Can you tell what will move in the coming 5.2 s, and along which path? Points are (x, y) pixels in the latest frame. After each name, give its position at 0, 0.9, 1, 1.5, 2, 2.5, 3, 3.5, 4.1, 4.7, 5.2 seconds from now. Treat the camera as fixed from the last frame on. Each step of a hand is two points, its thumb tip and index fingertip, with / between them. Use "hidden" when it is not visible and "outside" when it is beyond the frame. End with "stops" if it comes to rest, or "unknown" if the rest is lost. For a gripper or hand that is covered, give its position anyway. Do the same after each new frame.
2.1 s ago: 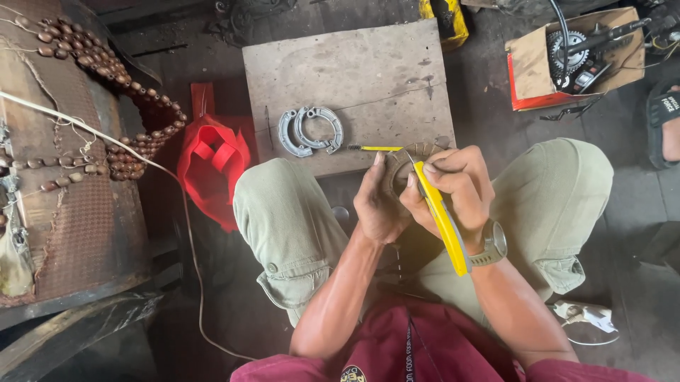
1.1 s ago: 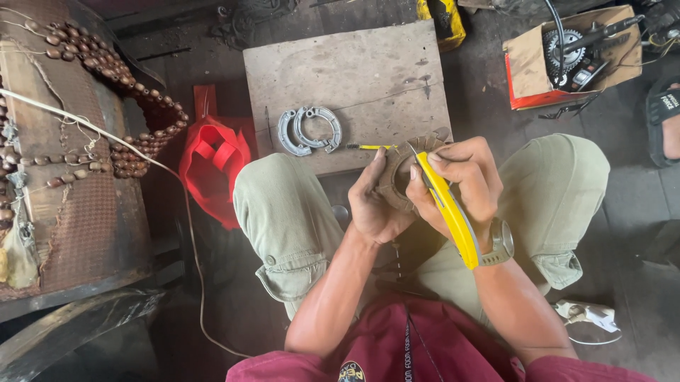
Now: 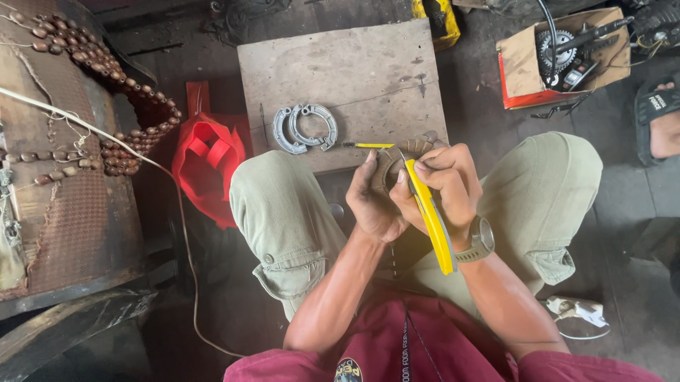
left hand: (362, 157)/(398, 152) (359, 157)/(403, 149) (360, 159)/(400, 151) (366, 161)/(408, 157) (365, 160)/(406, 163) (365, 159)/(409, 160) (365, 160)/(404, 154) stops

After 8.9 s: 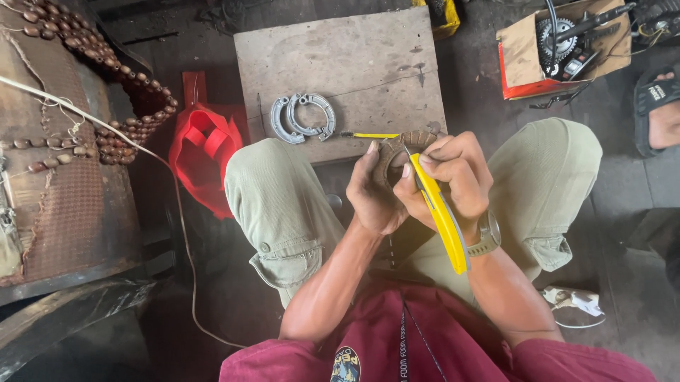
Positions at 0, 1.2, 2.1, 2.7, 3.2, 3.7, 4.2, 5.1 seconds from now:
yellow utility knife: (441, 212) (446, 209) (451, 211) (456, 211) (457, 210) (459, 210) (458, 211) (451, 211)
left hand: (362, 151)/(401, 153) (363, 144)/(389, 169) (372, 146)/(386, 170) (376, 139)/(393, 163) (375, 131)/(397, 152) (371, 134)/(401, 137) (372, 135)/(401, 146) (369, 146)/(375, 175)
right hand: (405, 163)/(420, 171) (407, 160)/(424, 168) (411, 161)/(428, 165) (415, 159)/(435, 165) (416, 161)/(435, 167) (414, 162)/(435, 166) (417, 161)/(436, 167) (410, 165)/(429, 170)

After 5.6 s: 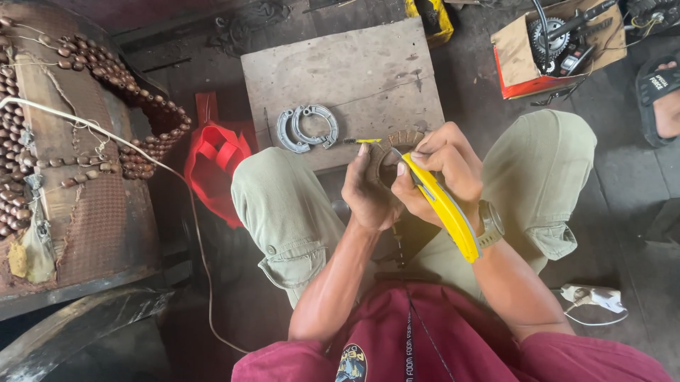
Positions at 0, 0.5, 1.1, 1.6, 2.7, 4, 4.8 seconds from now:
yellow utility knife: (443, 207) (441, 206) (433, 193) (438, 193) (437, 192) (444, 191) (438, 186)
brown ring-shaped clutch plate: (401, 167) (400, 169) (399, 163) (401, 152) stops
left hand: (356, 150)/(374, 176) (356, 151)/(375, 177) (358, 142)/(384, 159) (357, 138)/(388, 155) (356, 143)/(396, 146) (359, 142)/(387, 153) (361, 144)/(379, 163)
right hand: (399, 165)/(417, 168) (398, 165)/(415, 169) (392, 155)/(408, 158) (393, 156)/(411, 157) (395, 155)/(413, 156) (400, 151)/(417, 155) (400, 146)/(415, 151)

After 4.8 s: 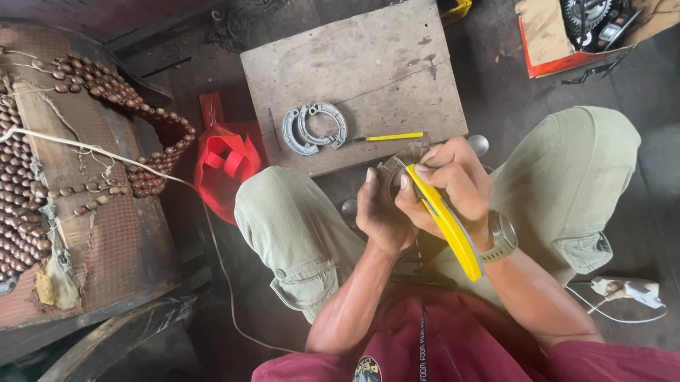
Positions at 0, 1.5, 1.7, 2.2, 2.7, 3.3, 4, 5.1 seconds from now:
yellow utility knife: (445, 221) (449, 219) (493, 212) (515, 191) (508, 181) (536, 191) (528, 189) (445, 210)
brown ring-shaped clutch plate: (409, 181) (409, 183) (408, 188) (417, 179) (431, 178) (450, 201) (440, 183) (405, 184)
left hand: (363, 172)/(384, 191) (356, 172)/(398, 168) (354, 173)/(408, 177) (367, 160)/(419, 141) (372, 168)/(405, 191) (374, 163)/(399, 182) (394, 174)/(407, 179) (381, 181)/(394, 190)
right hand: (404, 176)/(421, 182) (405, 178)/(422, 180) (434, 178)/(453, 163) (467, 143)/(502, 132) (465, 145)/(483, 122) (466, 166)/(487, 140) (472, 157)/(491, 135) (403, 183)/(420, 163)

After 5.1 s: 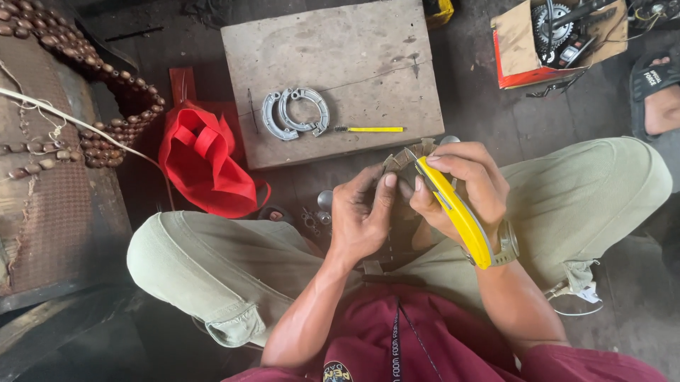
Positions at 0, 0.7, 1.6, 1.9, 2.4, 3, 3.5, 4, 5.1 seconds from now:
yellow utility knife: (457, 210) (455, 211) (457, 209) (456, 209) (458, 216) (458, 208) (491, 205) (495, 183) (490, 180)
left hand: (392, 176)/(403, 187) (390, 176)/(400, 189) (390, 177)/(398, 192) (389, 177)/(400, 192) (386, 173)/(397, 191) (389, 176)/(400, 194) (383, 170)/(398, 186) (381, 170)/(397, 179) (343, 141)/(360, 126)
right hand: (413, 179)/(434, 160) (411, 183)/(427, 163) (414, 178)/(427, 161) (413, 180)/(426, 163) (410, 185)/(422, 169) (415, 180)/(427, 163) (446, 169)/(460, 149) (439, 162)/(451, 131) (431, 158)/(446, 127)

